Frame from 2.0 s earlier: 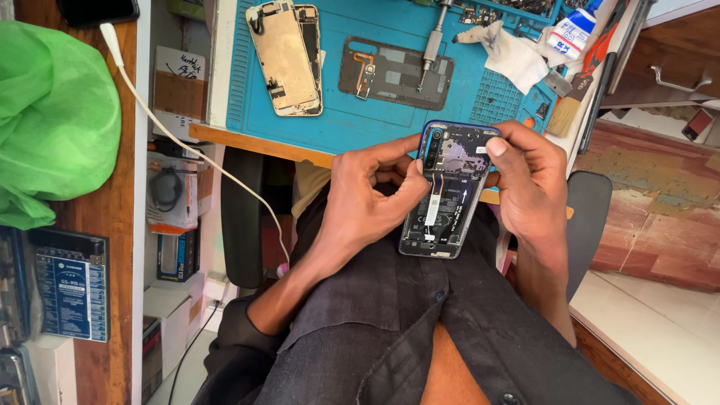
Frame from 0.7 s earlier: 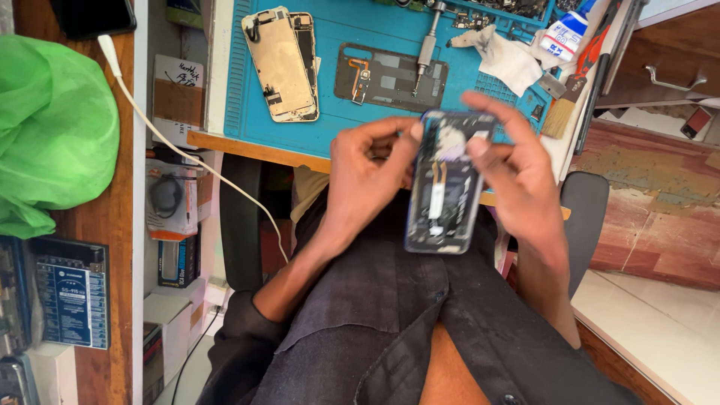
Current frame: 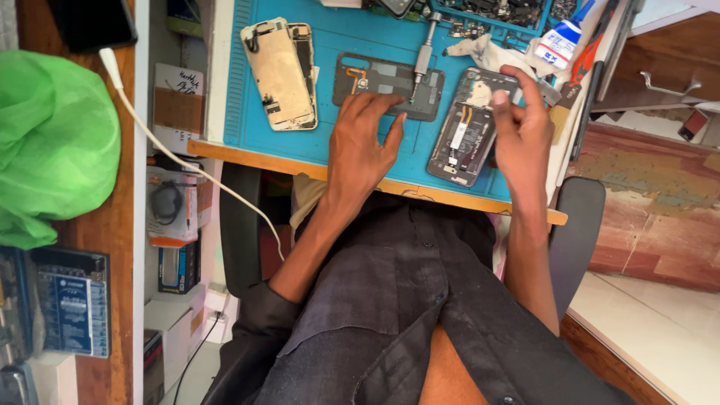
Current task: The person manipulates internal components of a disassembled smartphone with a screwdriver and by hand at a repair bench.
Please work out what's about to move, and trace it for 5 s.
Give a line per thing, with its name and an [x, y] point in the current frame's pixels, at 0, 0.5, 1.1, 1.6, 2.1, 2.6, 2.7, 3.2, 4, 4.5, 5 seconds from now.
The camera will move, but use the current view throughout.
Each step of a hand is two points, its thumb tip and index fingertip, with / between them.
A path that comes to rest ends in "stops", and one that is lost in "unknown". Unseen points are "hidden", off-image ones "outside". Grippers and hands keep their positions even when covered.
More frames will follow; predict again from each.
silver precision screwdriver: [424, 57] [424, 57] [424, 57] [423, 57] [435, 57] [441, 53] [441, 53] [447, 51] stops
stained white cloth: [503, 58] [503, 58] [495, 44] [518, 46] stops
left hand: [401, 118]/[399, 99] [429, 157]/[429, 145] [402, 128]/[402, 117] [398, 121]/[396, 112] [417, 122]/[400, 91] [416, 97]/[408, 82] [415, 95]/[407, 83] stops
right hand: [494, 90]/[504, 68] [491, 90]/[514, 69] [511, 29]/[513, 18] [423, 54]/[438, 59] [429, 53]/[438, 55] [442, 51]/[441, 47] [443, 51]/[442, 47] [450, 48]/[449, 43] [453, 50]/[454, 37] [449, 55]/[460, 26] [440, 60]/[484, 6]

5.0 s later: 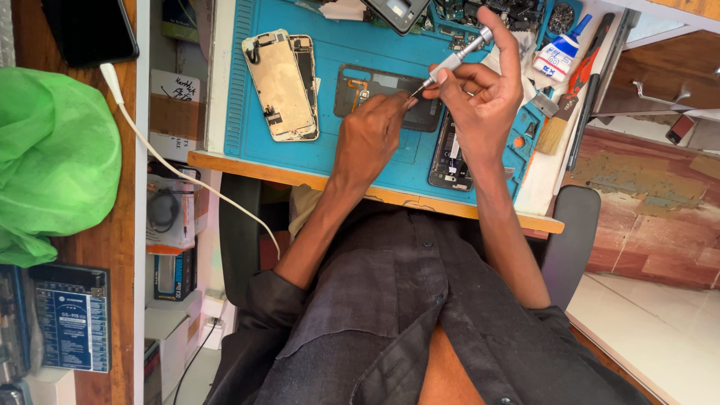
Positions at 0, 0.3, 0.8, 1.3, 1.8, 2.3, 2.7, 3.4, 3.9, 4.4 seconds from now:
opened dark blue smartphone: [457, 141] [457, 141] [457, 141] [471, 135] stops
silver precision screwdriver: [450, 63] [451, 63] [528, 82] [541, 111] [542, 112] [541, 112] [543, 112] [542, 113] [529, 116] [523, 118]
left hand: [409, 105]/[407, 93] [408, 106]/[407, 94] [405, 108]/[406, 102] [449, 136]/[458, 120] [444, 139]/[463, 126] [446, 140]/[469, 117] [479, 156]/[485, 132] [475, 148]/[486, 121] [468, 145]/[482, 124] [453, 142]/[456, 118]
right hand: [440, 73]/[483, 20] [440, 72]/[484, 22] [524, 84]/[580, 53] [535, 111]/[586, 89] [532, 115]/[589, 89] [529, 113]/[590, 90] [532, 115]/[597, 93] [528, 115]/[590, 92] [515, 121]/[553, 92] [512, 128]/[545, 101]

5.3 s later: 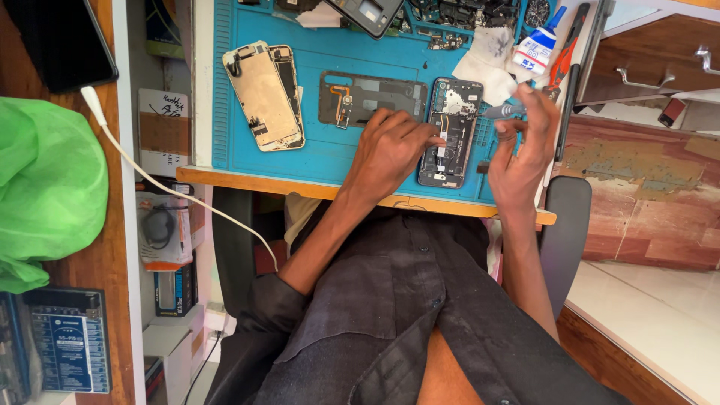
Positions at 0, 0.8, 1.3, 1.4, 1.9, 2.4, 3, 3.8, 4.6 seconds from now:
right hand: [504, 116]/[521, 88] [507, 119]/[525, 86] [473, 123]/[539, 91] [471, 124]/[538, 90] [473, 125]/[538, 91] [478, 126]/[545, 92] [493, 105]/[557, 80] [487, 105]/[547, 80] [484, 110]/[520, 80]

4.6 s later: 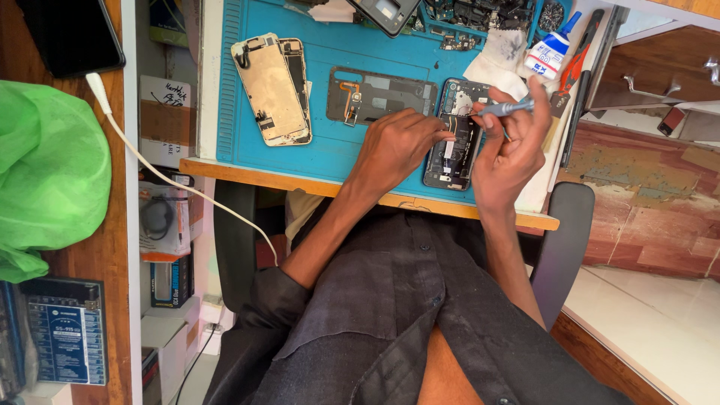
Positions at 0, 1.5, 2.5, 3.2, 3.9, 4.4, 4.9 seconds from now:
silver precision screwdriver: [502, 109] [495, 109] [482, 114] [479, 110] [486, 100] [481, 100] [478, 102]
left hand: [451, 140]/[440, 130] [436, 140]/[426, 130] [432, 137]/[423, 127] [432, 135]/[423, 125] [432, 138]/[422, 129] stops
right hand: [493, 112]/[533, 83] [495, 113]/[516, 81] [473, 120]/[531, 85] [470, 116]/[527, 81] [464, 100]/[525, 72] [459, 100]/[514, 73] [456, 102]/[512, 70]

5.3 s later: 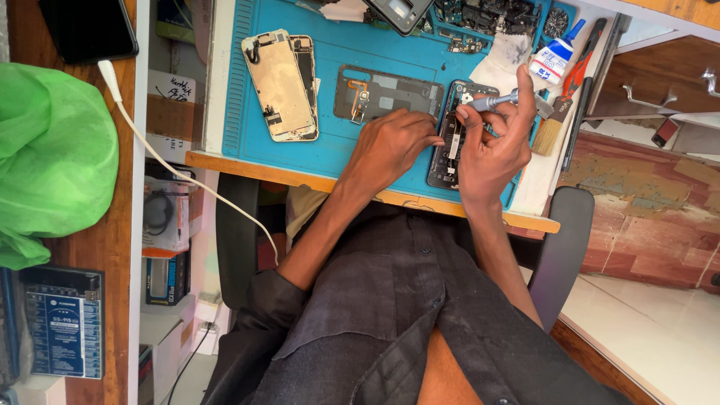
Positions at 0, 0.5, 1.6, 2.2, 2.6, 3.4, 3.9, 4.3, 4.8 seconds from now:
silver precision screwdriver: [488, 102] [487, 103] [469, 108] [467, 109] [463, 107] [488, 107] [481, 107] [482, 107] [504, 85]
right hand: [466, 102]/[524, 75] [467, 103]/[522, 74] [473, 112]/[472, 90] [474, 114]/[472, 85] [469, 110]/[472, 80] [476, 112]/[532, 75] [469, 114]/[524, 72] [470, 113]/[523, 72] [494, 86]/[554, 53]

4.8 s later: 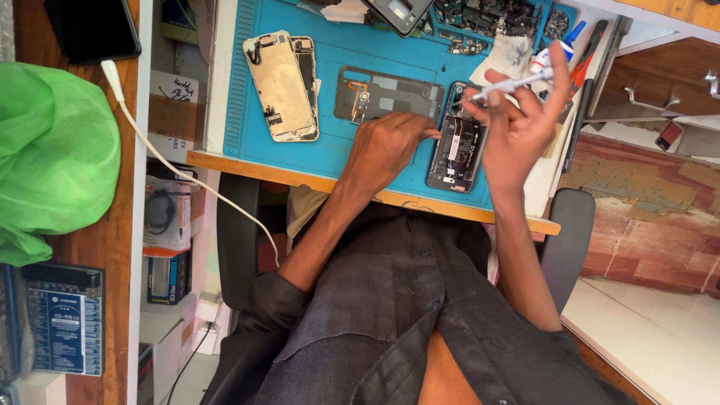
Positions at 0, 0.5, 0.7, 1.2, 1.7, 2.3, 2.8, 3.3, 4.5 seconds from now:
silver precision screwdriver: [503, 88] [491, 83] [486, 84] [472, 92] [468, 94] [469, 91] [471, 90] [470, 91] [475, 112]
left hand: [432, 135]/[428, 128] [436, 135]/[426, 130] [437, 136]/[426, 130] [439, 137]/[428, 130] [440, 136]/[428, 128] [440, 136]/[427, 128] [439, 135]/[425, 126] [439, 134]/[424, 127] [418, 130]/[430, 121]
right hand: [493, 88]/[552, 56] [481, 84]/[531, 52] [478, 87]/[520, 54] [473, 99]/[485, 67] [466, 99]/[486, 67] [462, 97]/[480, 63] [470, 98]/[475, 63] [459, 96]/[478, 64] [462, 120]/[518, 83]

